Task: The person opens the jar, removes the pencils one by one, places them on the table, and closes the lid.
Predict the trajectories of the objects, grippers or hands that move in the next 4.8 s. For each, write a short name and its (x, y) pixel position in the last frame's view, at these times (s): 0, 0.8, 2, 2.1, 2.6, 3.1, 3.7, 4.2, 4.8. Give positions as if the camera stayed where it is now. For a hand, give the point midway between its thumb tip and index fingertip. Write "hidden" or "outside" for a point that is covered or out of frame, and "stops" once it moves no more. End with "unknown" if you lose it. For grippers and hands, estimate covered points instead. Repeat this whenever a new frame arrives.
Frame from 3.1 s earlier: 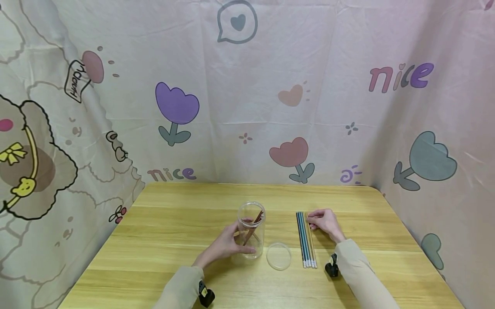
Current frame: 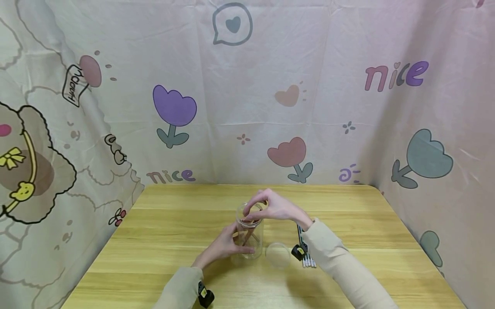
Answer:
red pencil: hidden hidden (250, 228) (250, 227) (251, 222) (253, 217) (260, 207) (274, 197) (285, 193)
right hand: (240, 219) (236, 223) (238, 217) (239, 216) (245, 204) (253, 196) (271, 180) (285, 173) (300, 170)

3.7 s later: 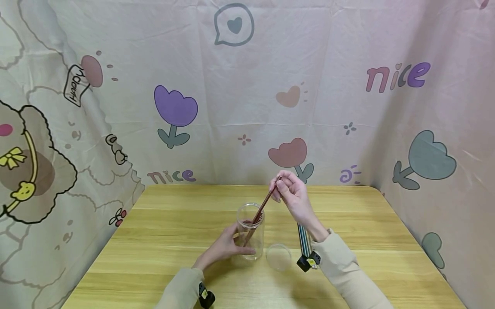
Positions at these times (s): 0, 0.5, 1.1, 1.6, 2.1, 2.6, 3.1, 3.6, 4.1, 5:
red pencil: (261, 208) (275, 198) (286, 194) (298, 195) (303, 199) (309, 207) (312, 214) (313, 219) (315, 225) (316, 229)
right hand: (272, 181) (286, 174) (301, 171) (315, 171) (310, 172) (309, 183) (309, 190) (309, 195) (308, 201) (308, 208)

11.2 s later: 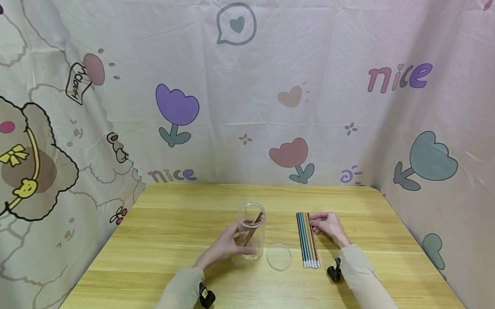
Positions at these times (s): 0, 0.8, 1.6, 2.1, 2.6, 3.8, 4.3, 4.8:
right hand: (307, 222) (297, 207) (261, 215) (257, 218) (256, 216) (246, 212) (242, 210) (247, 201)

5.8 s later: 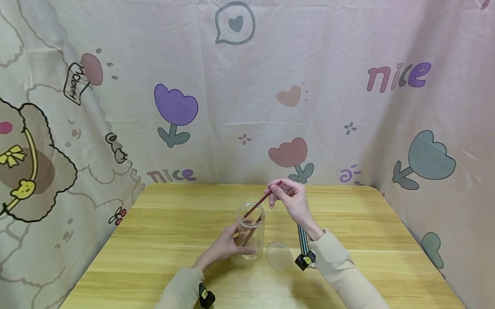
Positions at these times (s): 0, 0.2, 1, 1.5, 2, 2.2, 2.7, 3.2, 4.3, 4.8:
red pencil: (261, 200) (263, 197) (281, 192) (290, 193) (303, 196) (308, 197) (315, 203) (315, 211) (317, 222) (320, 225)
right hand: (266, 189) (267, 188) (292, 180) (305, 183) (320, 188) (325, 189) (330, 190) (323, 192) (310, 201) (313, 204)

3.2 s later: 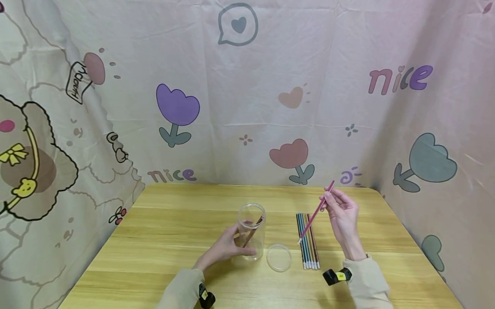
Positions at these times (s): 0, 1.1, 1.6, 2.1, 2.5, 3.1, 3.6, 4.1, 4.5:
red pencil: (316, 212) (318, 224) (321, 226) (321, 228) (322, 232) (321, 236) (320, 237) stops
right hand: (324, 193) (311, 202) (314, 205) (315, 208) (316, 212) (315, 216) (313, 217) (312, 220) (311, 221)

